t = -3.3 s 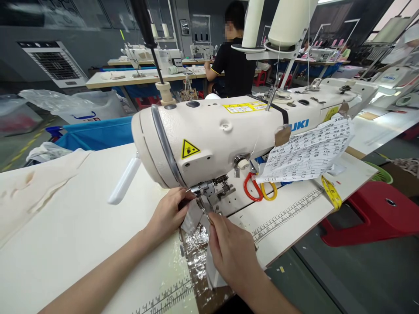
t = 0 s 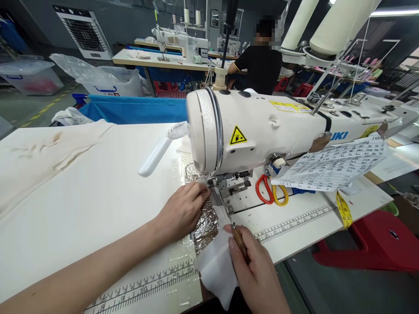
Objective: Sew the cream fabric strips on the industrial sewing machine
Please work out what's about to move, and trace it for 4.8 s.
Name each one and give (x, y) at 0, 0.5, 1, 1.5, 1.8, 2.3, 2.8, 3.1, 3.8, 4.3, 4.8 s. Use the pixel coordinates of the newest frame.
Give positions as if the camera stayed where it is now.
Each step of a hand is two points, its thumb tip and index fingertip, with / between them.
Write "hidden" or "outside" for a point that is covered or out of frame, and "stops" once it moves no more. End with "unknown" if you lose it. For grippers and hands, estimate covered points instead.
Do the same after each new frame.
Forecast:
wooden-handled awl: (238, 239) (233, 230) (214, 242) (231, 225) (224, 214) stops
white fabric piece: (218, 255) (214, 248) (200, 244) (210, 231) (207, 226) (206, 224) stops
left hand: (201, 200)/(212, 192) (203, 202)/(212, 196) (207, 200)/(212, 197) (203, 188)/(206, 193) (206, 188)/(207, 193) (207, 188)/(207, 193) (213, 190)/(207, 193) (211, 189)/(205, 193) stops
right hand: (231, 240)/(222, 236) (228, 229)/(220, 228) (216, 249)/(203, 232) (233, 232)/(228, 216) (227, 220)/(220, 209) stops

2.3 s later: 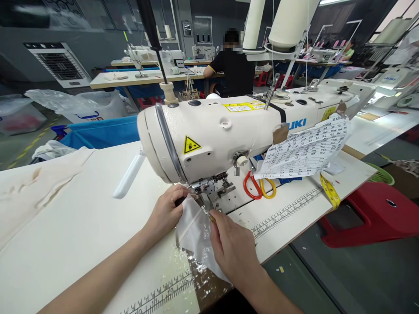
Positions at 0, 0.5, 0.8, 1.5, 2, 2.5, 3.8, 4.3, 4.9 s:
wooden-handled awl: (211, 217) (210, 215) (210, 215) (210, 215) (210, 216) (211, 215) (233, 266) (227, 251) (220, 242)
white fabric piece: (196, 232) (196, 232) (196, 229) (195, 229) (196, 231) (196, 231) (209, 259) (210, 258) (210, 251)
left hand: (192, 196)/(194, 200) (197, 196)/(194, 200) (196, 196)/(193, 201) (197, 196)/(192, 202) (197, 198)/(194, 199) (195, 196)/(191, 201) (188, 219)/(206, 205) (196, 222)/(203, 201) (200, 230)/(206, 207)
right hand: (214, 223)/(208, 212) (214, 223)/(209, 211) (217, 222)/(210, 211) (217, 222)/(210, 213) (215, 222)/(209, 213) (216, 222)/(210, 212) (243, 273)/(227, 252) (235, 259)/(222, 243) (230, 247)/(217, 236)

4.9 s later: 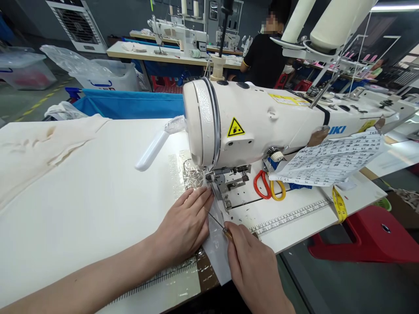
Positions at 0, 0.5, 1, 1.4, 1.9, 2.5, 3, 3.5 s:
wooden-handled awl: (227, 232) (221, 224) (219, 226) (230, 237) (251, 240) (253, 240) (232, 242) (214, 228)
white fabric piece: (217, 238) (213, 229) (204, 221) (211, 217) (199, 185) (193, 177) (190, 169) (190, 167)
left hand: (209, 217)/(216, 196) (207, 212)/(213, 193) (196, 197)/(207, 187) (210, 214)/(215, 196) (207, 216)/(216, 196) (210, 220)/(216, 199) (205, 207)/(211, 192) (204, 203)/(210, 190)
right hand: (237, 238)/(224, 226) (229, 231)/(218, 220) (227, 231)/(215, 219) (235, 243)/(224, 229) (243, 238)/(236, 231) (250, 235)/(247, 218) (226, 237)/(214, 231) (213, 221)/(206, 212)

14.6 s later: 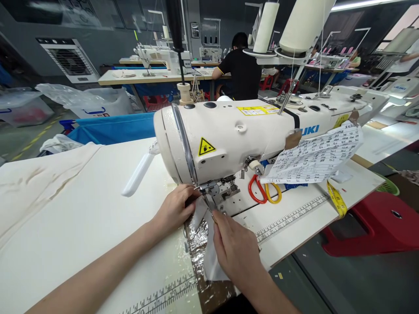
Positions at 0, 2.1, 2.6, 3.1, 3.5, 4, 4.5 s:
wooden-handled awl: (212, 215) hidden hidden hidden (235, 255) (228, 246) (211, 245)
white fabric piece: (208, 240) (233, 268) (226, 287) (218, 279) (214, 269) (209, 262) (199, 259)
left hand: (195, 197)/(198, 197) (188, 215)/(205, 203) (192, 209)/(205, 200) (193, 208)/(204, 201) (192, 209)/(205, 202) (194, 212)/(206, 207) (196, 210)/(204, 201)

